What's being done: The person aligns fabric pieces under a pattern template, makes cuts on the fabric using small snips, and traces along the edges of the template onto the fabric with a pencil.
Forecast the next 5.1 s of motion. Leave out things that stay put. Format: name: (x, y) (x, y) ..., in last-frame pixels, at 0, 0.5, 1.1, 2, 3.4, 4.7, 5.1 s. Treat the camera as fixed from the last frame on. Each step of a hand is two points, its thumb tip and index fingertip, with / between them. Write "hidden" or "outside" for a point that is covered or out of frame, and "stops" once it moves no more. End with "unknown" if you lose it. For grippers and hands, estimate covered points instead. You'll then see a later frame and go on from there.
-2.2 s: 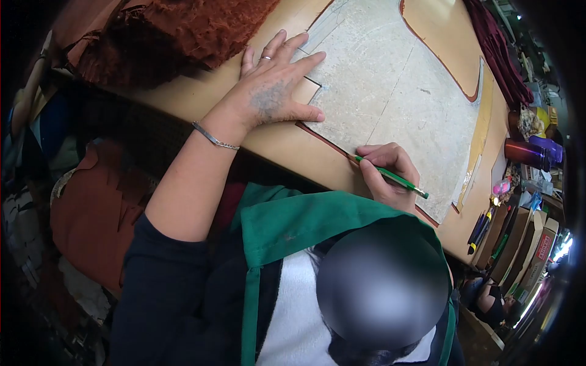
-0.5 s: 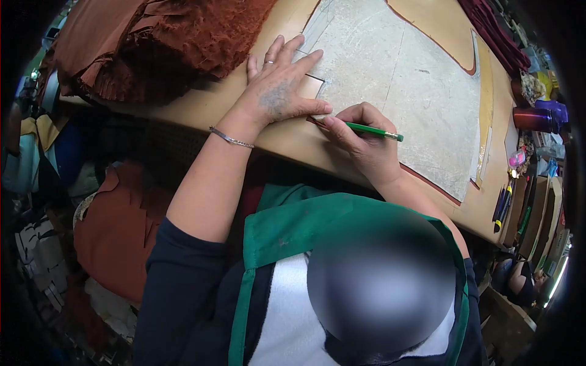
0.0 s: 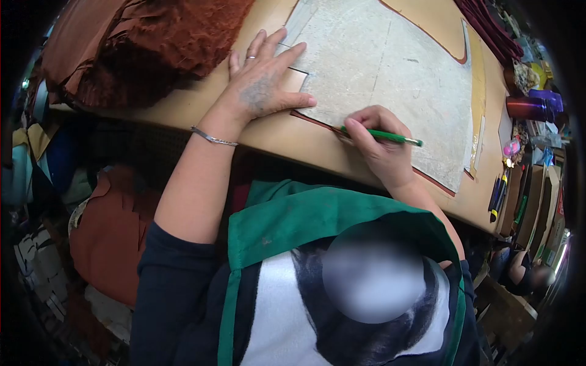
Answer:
green pencil: (383, 135) (481, 212) (364, 129) (496, 219) (492, 190) (493, 190) (481, 196)
left hand: (309, 104)/(299, 46) (301, 99)/(303, 45) (306, 103)/(300, 47) (300, 96)/(305, 45) (456, 186)/(472, 157) unknown
right hand: (349, 124)/(357, 129) (469, 197)/(471, 203) (335, 125)/(342, 123) (486, 213)/(492, 215) (483, 182)/(484, 184) (484, 182)/(487, 184) (475, 179)/(478, 182)

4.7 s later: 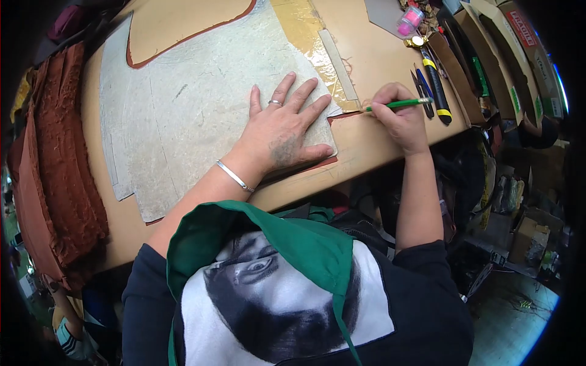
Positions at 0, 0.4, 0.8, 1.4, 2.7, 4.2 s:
green pencil: (396, 104) (367, 137) (381, 123) (219, 74) (86, 116) (98, 31)
right hand: (372, 106)/(379, 106) (342, 124)/(347, 125) (362, 116)/(373, 110) (211, 61)/(213, 72) (91, 136)/(93, 127) (96, 46)/(98, 41)

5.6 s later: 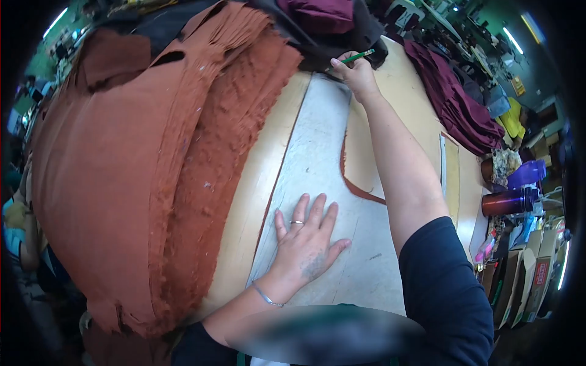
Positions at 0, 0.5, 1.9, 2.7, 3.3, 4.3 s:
green pencil: (353, 59) (347, 59) (372, 101) (364, 128) (361, 155) (367, 162)
left hand: (345, 242)/(331, 206) (345, 112)/(336, 92) (341, 110)/(339, 92) unknown
right hand: (330, 62)/(337, 64) (327, 60)/(332, 62) (357, 97)/(364, 101) (351, 132)/(356, 130) (348, 160)/(353, 160) (356, 178)/(358, 173)

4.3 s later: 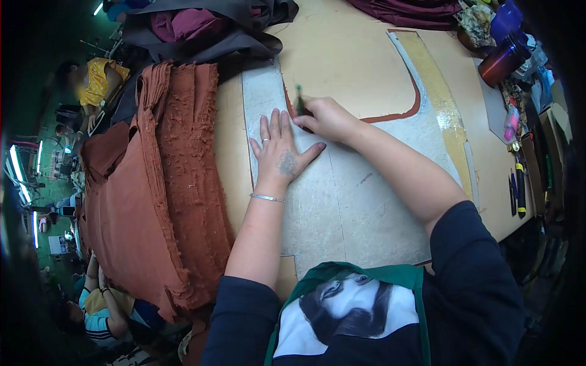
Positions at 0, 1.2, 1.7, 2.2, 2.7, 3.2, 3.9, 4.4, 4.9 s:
green pencil: (299, 102) (409, 100) (424, 59) (430, 86) (310, 110) (418, 90) (430, 73) (328, 99) (290, 97)
left hand: (321, 149)/(280, 113) (407, 184)/(406, 149) stops
right hand: (297, 121)/(300, 115) (395, 111)/(396, 109) (415, 71)/(417, 69) (421, 97)/(422, 93) (310, 126)/(315, 118) (408, 105)/(409, 102) (420, 85)/(421, 83) (326, 118)/(333, 111) (286, 115)/(294, 109)

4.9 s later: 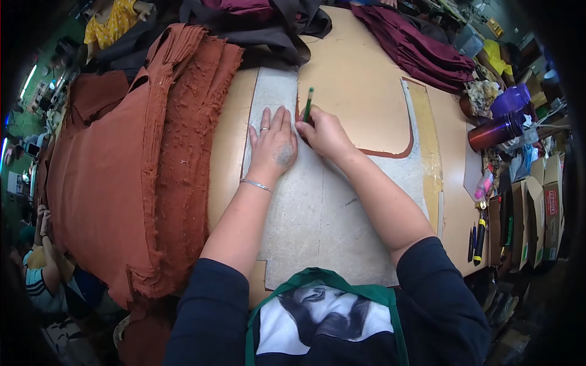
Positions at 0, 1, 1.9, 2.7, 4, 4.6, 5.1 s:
green pencil: (308, 108) (408, 143) (419, 73) (459, 93) (411, 76) (407, 80) (407, 81)
left hand: (291, 134)/(283, 112) (304, 163)/(285, 110) (384, 125)/(382, 110) (403, 85)/(404, 76) (399, 76)/(394, 73) (402, 85)/(396, 76) (404, 88)/(395, 80)
right hand: (299, 123)/(307, 120) (395, 151)/(398, 150) (422, 84)/(419, 79) (457, 87)/(449, 86) (420, 86)/(416, 77) (419, 89)/(414, 81) (419, 89)/(413, 82)

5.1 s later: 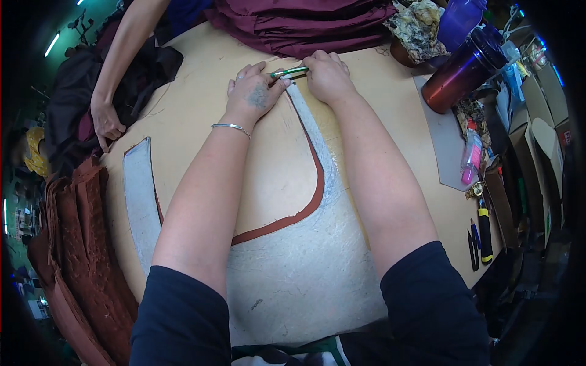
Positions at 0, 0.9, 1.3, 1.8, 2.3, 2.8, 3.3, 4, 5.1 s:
green pencil: (292, 71) (302, 44) (300, 41) (315, 35) (343, 43) (428, 134) (427, 170) (431, 260) (433, 256)
gray pattern template with yellow taped edge: (273, 307) (273, 307) (273, 307) (273, 307) (273, 307) (273, 307) (273, 307) (290, 315) (293, 313)
left hand: (288, 86)/(276, 80) (295, 90)/(282, 68) unknown
right hand: (313, 72)/(303, 66) (285, 48)/(291, 52) (288, 49)/(297, 50) (296, 45)/(307, 48) (326, 42)/(332, 45) (422, 126)/(413, 132) (419, 181)/(414, 187) (410, 276)/(418, 252) (415, 270)/(423, 253)

